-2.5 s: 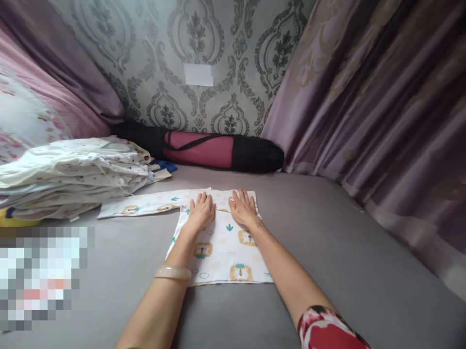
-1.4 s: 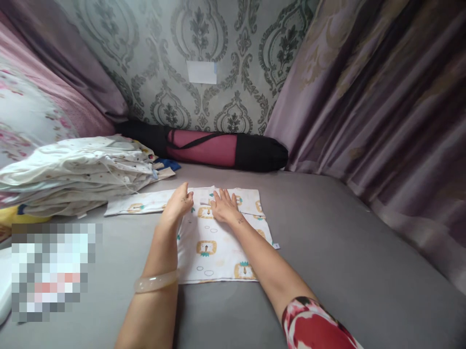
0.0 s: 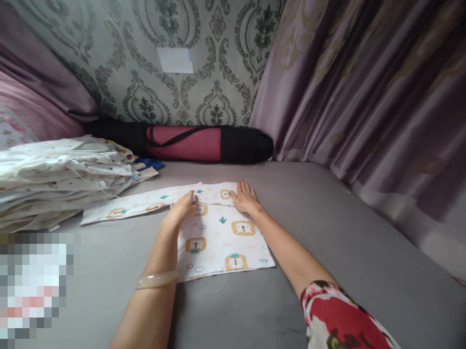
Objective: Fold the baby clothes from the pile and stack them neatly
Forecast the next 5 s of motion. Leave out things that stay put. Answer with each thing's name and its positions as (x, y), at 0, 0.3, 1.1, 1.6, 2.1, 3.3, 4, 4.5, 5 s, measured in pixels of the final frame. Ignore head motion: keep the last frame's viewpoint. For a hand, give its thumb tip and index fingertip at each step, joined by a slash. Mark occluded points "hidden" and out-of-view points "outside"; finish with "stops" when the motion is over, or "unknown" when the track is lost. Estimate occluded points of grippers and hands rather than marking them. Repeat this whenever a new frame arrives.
white baby shirt with lion print: (211, 228) (212, 227) (208, 227) (210, 226) (209, 216) (201, 229) (213, 224) (216, 222) (216, 218)
left hand: (197, 198)/(195, 191) (202, 197)/(202, 191) (258, 230)/(255, 215) (273, 270)/(274, 238) (245, 237)/(247, 228) (109, 207)/(90, 211) (107, 172)/(102, 169) (107, 167)/(101, 159) (112, 150)/(108, 147)
right hand: (232, 190)/(239, 182) (248, 187)/(246, 183) (252, 206)/(253, 208) (251, 196)/(249, 196) (235, 193)/(239, 183) (185, 200)/(187, 196) (176, 205)/(174, 203) (186, 189)/(180, 190) (169, 196)/(177, 186)

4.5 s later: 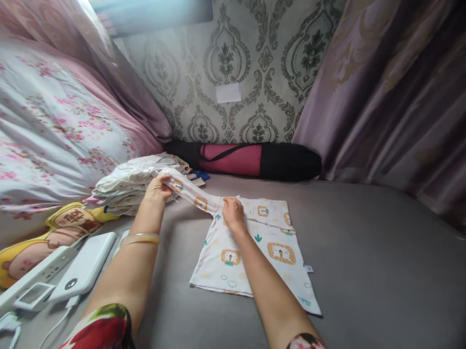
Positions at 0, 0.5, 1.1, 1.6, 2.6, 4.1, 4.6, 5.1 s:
left hand: (174, 178)/(171, 172) (179, 166)/(177, 164) (230, 175)/(229, 174) (214, 207)/(211, 199) (214, 222)/(217, 216) (225, 198)/(221, 200) (217, 199)/(215, 199) (233, 204)/(236, 203)
right hand: (225, 202)/(220, 202) (211, 206)/(218, 198) (240, 201)/(236, 199) (260, 200)/(258, 197) (271, 210)/(277, 196) (271, 208)/(272, 201) (272, 209)/(272, 202) (240, 209)/(238, 202)

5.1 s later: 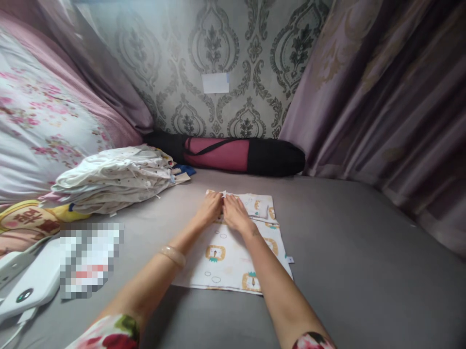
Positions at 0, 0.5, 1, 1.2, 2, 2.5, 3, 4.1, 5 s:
left hand: (219, 200)/(222, 199) (221, 203)/(217, 194) (213, 202)/(213, 194) (208, 202)/(207, 192) (194, 212)/(198, 210) (198, 217)/(201, 211) (198, 216)/(202, 213) (203, 215)/(204, 218) (207, 214)/(210, 205)
right hand: (227, 205)/(224, 198) (234, 207)/(241, 197) (253, 209)/(259, 199) (253, 206)/(257, 197) (229, 206)/(231, 195) (214, 195)/(211, 191) (207, 190)/(205, 188) (202, 201)/(202, 194) (241, 206)/(246, 195)

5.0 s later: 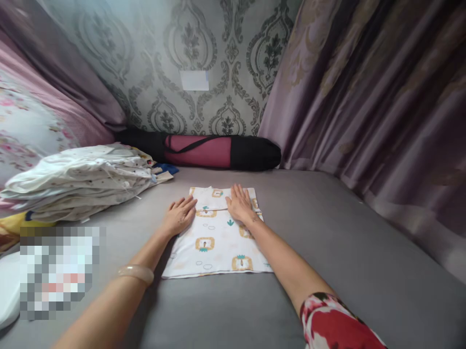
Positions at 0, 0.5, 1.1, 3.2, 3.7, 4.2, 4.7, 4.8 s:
white baby shirt with lion print: (220, 230) (220, 230) (220, 230) (224, 225) (224, 213) (225, 201) stops
left hand: (194, 208)/(196, 200) (193, 207)/(196, 199) (227, 260)/(236, 246) unknown
right hand: (226, 197)/(231, 188) (242, 212)/(242, 200) (254, 266)/(243, 247) (276, 252)/(272, 250) (268, 210)/(267, 209) (259, 191)/(259, 189) (255, 191)/(257, 191) (256, 191)/(258, 193)

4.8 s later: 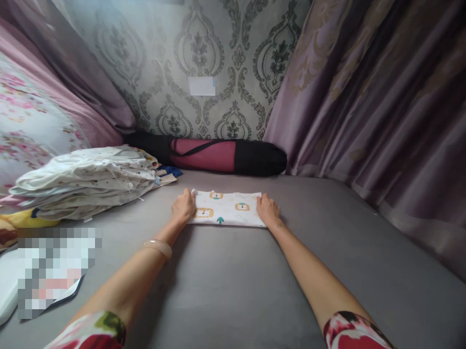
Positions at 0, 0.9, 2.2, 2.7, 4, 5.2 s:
left hand: (194, 193)/(191, 196) (225, 208)/(223, 197) (195, 212)/(198, 201) (196, 213)/(198, 205) (194, 212)/(198, 205) (177, 203)/(178, 196)
right hand: (259, 198)/(262, 200) (229, 207)/(226, 197) (243, 203)/(249, 193) (243, 199)/(249, 192) (217, 206)/(222, 195) (192, 202)/(200, 192)

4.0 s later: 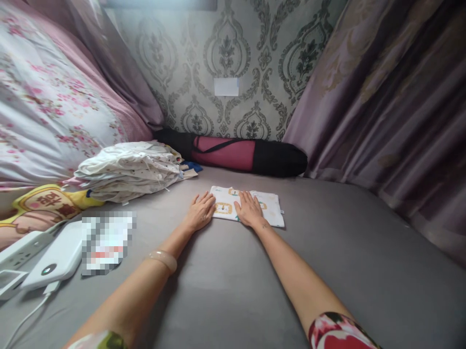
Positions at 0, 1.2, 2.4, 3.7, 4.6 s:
left hand: (214, 207)/(217, 201) (200, 197)/(200, 191) (213, 207)/(216, 203) (236, 200)/(237, 194) (225, 193)/(227, 192)
right hand: (235, 203)/(240, 194) (212, 197)/(219, 189) (232, 198)/(235, 190) (255, 203)/(254, 194) (263, 198)/(261, 195)

